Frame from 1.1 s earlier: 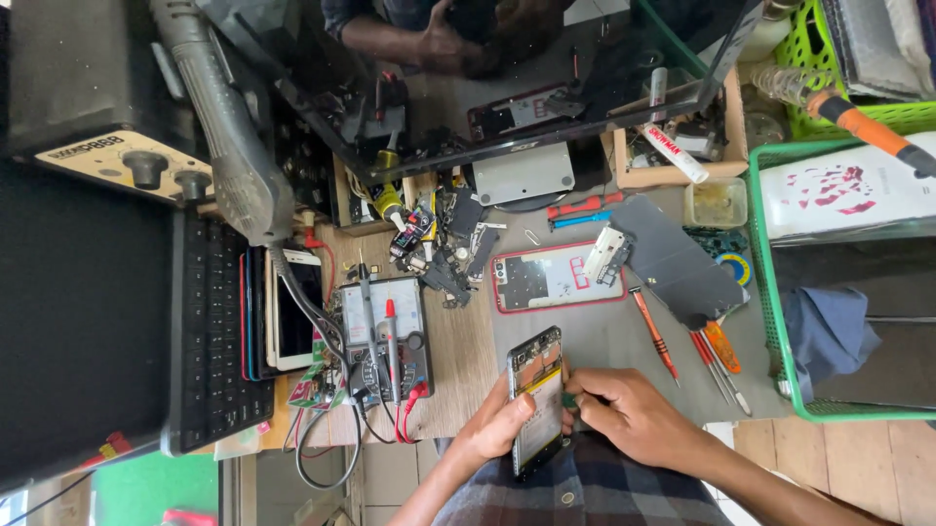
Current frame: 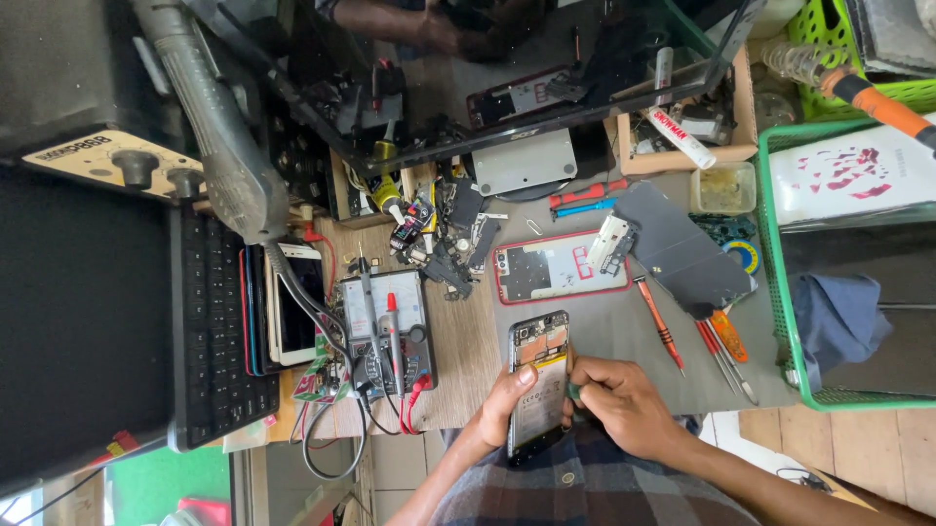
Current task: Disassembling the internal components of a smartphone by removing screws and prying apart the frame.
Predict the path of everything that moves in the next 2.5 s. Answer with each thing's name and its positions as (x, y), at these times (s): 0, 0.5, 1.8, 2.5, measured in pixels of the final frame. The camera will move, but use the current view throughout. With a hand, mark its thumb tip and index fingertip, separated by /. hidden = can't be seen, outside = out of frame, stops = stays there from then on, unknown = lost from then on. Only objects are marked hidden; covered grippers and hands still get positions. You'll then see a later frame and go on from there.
opened smartphone with exposed battery: (538, 386) (536, 385) (541, 389) (560, 400)
left hand: (532, 369)/(570, 388) (529, 368)/(570, 378) (531, 369)/(573, 359) (560, 388)/(600, 370)
right hand: (582, 391)/(586, 410) (579, 390)/(585, 410) (572, 391)/(590, 408) (603, 409)/(596, 427)

